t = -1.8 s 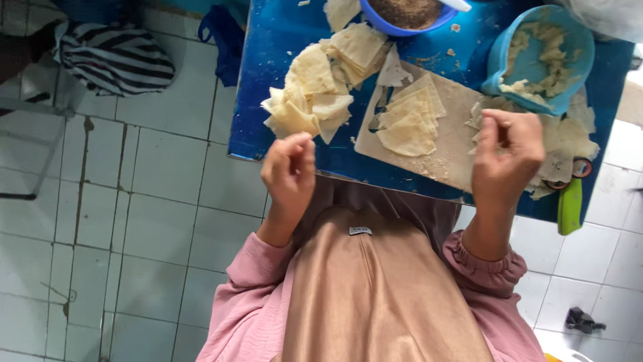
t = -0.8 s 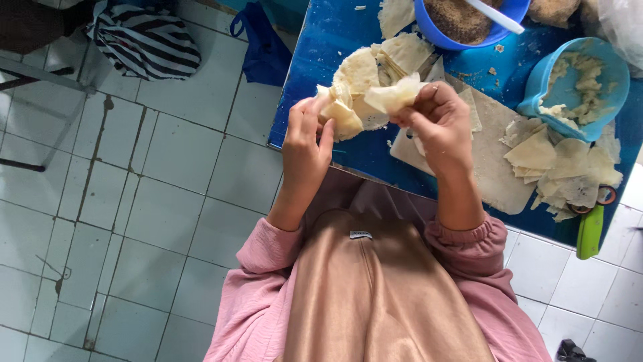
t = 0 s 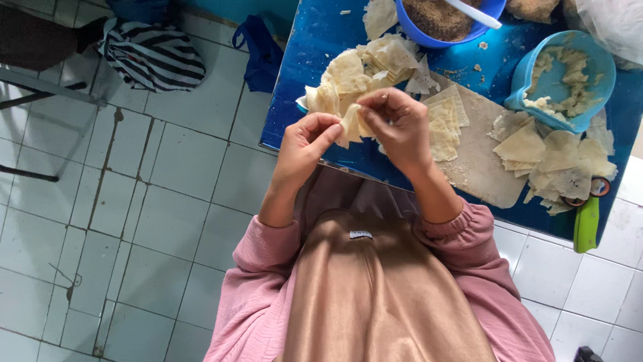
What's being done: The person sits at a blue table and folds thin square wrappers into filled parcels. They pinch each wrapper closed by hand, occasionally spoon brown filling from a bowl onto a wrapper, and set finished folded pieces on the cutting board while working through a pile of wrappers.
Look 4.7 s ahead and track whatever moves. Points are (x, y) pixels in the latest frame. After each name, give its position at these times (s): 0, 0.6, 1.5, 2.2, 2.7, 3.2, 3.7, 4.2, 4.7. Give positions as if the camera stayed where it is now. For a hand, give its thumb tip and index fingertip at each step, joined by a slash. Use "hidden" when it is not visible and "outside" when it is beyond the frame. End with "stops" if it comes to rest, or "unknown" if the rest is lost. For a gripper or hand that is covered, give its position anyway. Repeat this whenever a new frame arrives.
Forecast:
thin triangular pastry wrapper: (353, 124) (368, 136) (420, 183) (417, 178) (427, 167) (434, 159) (435, 164) (433, 164) (439, 164)
left hand: (338, 125)/(342, 121) (325, 113)/(336, 109) (449, 173)/(448, 164) (453, 177)/(462, 145) (459, 161)/(463, 143) (470, 146)/(472, 141) (455, 154)/(457, 146) (448, 147)/(448, 141) (453, 145)/(452, 138)
right hand: (363, 111)/(365, 99) (394, 135)/(396, 116) (469, 177)/(470, 175) (458, 183)/(458, 174) (484, 169)/(491, 168) (559, 115)/(584, 103) (548, 117)/(569, 113) (485, 158)/(469, 130) (497, 148)/(464, 128)

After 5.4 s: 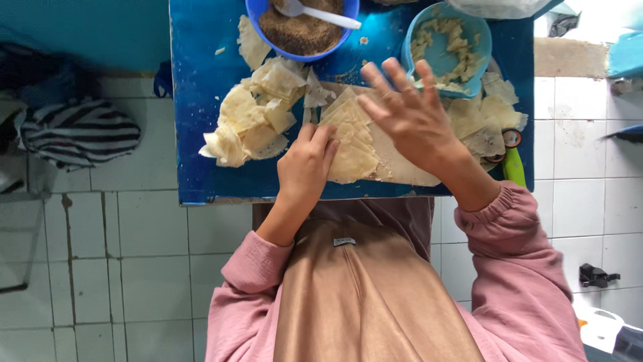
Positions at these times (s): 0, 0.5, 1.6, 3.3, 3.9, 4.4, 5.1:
blue bowl of brown filling: (302, 22) (302, 22) (302, 22) (306, 34) (362, 42) (370, 49) (370, 49)
thin triangular pastry wrapper: (353, 163) (353, 163) (353, 163) (353, 163) (353, 163) (358, 174) (371, 174)
left hand: (336, 141)/(334, 129) (332, 135)/(328, 116) (327, 136)/(323, 119) (292, 80)/(259, 53) (325, 68)/(307, 51) (360, 180)/(350, 166) (379, 182)/(373, 173)
right hand: (387, 111)/(366, 94) (401, 84)/(409, 75) (372, 120)/(356, 105) (338, 5)/(343, 22) (421, 73)/(436, 54) (403, 195)/(398, 187) (472, 182)/(470, 166)

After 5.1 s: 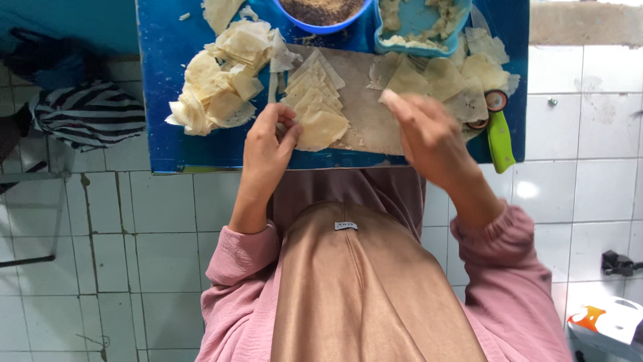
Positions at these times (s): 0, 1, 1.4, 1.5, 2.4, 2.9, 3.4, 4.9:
thin triangular pastry wrapper: (320, 131) (303, 108) (320, 102) (317, 104) (353, 95) (377, 100) (343, 67) (346, 98)
left hand: (299, 128)/(291, 117) (271, 100)/(261, 86) (287, 99)/(280, 94) (291, 100)/(286, 97) (294, 95)/(289, 84) (352, 100)/(353, 94) (327, 73)/(333, 46) (329, 100)/(327, 68)
right hand: (396, 123)/(384, 102) (324, 104)/(315, 91) (340, 96)/(334, 80) (340, 103)/(331, 86) (384, 90)/(370, 63) outside outside outside

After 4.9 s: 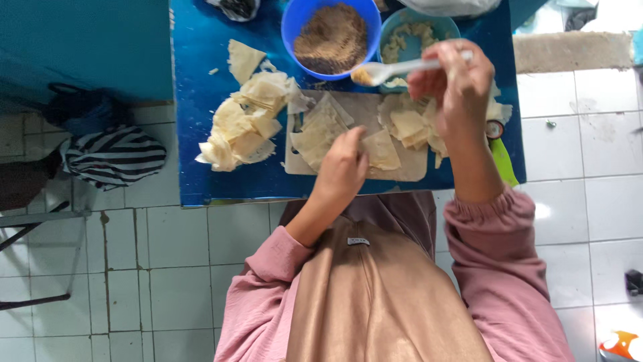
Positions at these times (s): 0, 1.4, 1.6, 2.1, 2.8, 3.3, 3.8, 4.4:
white plastic spoon: (407, 66) (343, 45) (342, 34) stops
thin triangular pastry wrapper: (381, 152) (377, 146) (367, 136) (374, 133) (381, 130) stops
left hand: (364, 152)/(362, 127) (367, 148)/(363, 146) (359, 142)/(356, 137) (365, 143)/(366, 128) (365, 155)/(373, 141) (378, 140)/(373, 134) (378, 144)/(369, 142) (369, 143)/(375, 131)
right hand: (447, 49)/(431, 57) (372, 38)/(387, 22) (381, 139)/(394, 134) (389, 136)/(393, 125) (384, 149)/(388, 142) (387, 150)/(386, 138) (389, 144)/(393, 139) (386, 142)/(389, 135)

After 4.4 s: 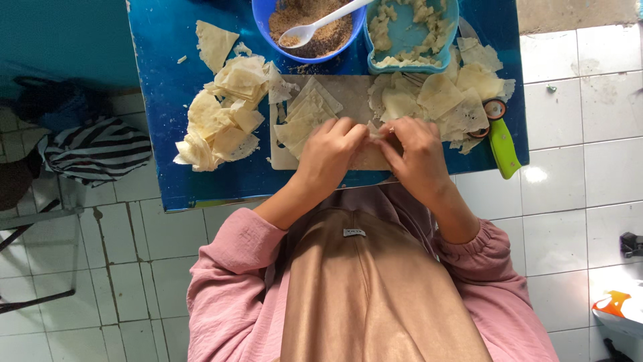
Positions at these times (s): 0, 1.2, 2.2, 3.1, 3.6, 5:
white plastic spoon: (325, 21) (325, 21) outside (342, 32) (378, 160) (303, 30)
thin triangular pastry wrapper: (294, 134) (294, 134) (343, 144) (336, 149) (342, 153) (328, 130)
left hand: (360, 146)/(365, 133) (261, 122)/(255, 110) (321, 148)/(317, 148) (316, 152)/(314, 144) (323, 159)/(321, 152) (319, 139)/(316, 130)
right hand: (378, 143)/(381, 135) outside outside (378, 19)/(359, 25) (404, 179)/(394, 168) (338, 134)/(338, 124)

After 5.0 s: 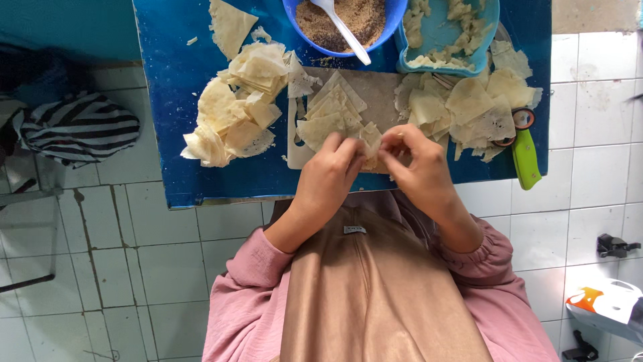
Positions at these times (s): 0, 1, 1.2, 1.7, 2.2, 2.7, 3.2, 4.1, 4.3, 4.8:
thin triangular pastry wrapper: (320, 129) (320, 129) (320, 129) (320, 129) (320, 129) (320, 129) (320, 129) (320, 129) (330, 131) (369, 157)
left hand: (364, 157)/(362, 147) (358, 175)/(364, 164) (357, 181)/(371, 163) (368, 164)/(366, 159) (369, 158)/(367, 152) (372, 157)/(367, 147) (361, 162)/(372, 141) (301, 103)/(299, 97) (307, 109)/(304, 104) (335, 142)/(329, 134)
right hand: (383, 152)/(385, 142) (382, 184)/(379, 165) (384, 188)/(381, 172) (382, 172)/(382, 163) (382, 165)/(381, 157) (380, 161)/(383, 152) (388, 157)/(384, 148) outside (360, 155)/(355, 141) (412, 165)/(396, 147)

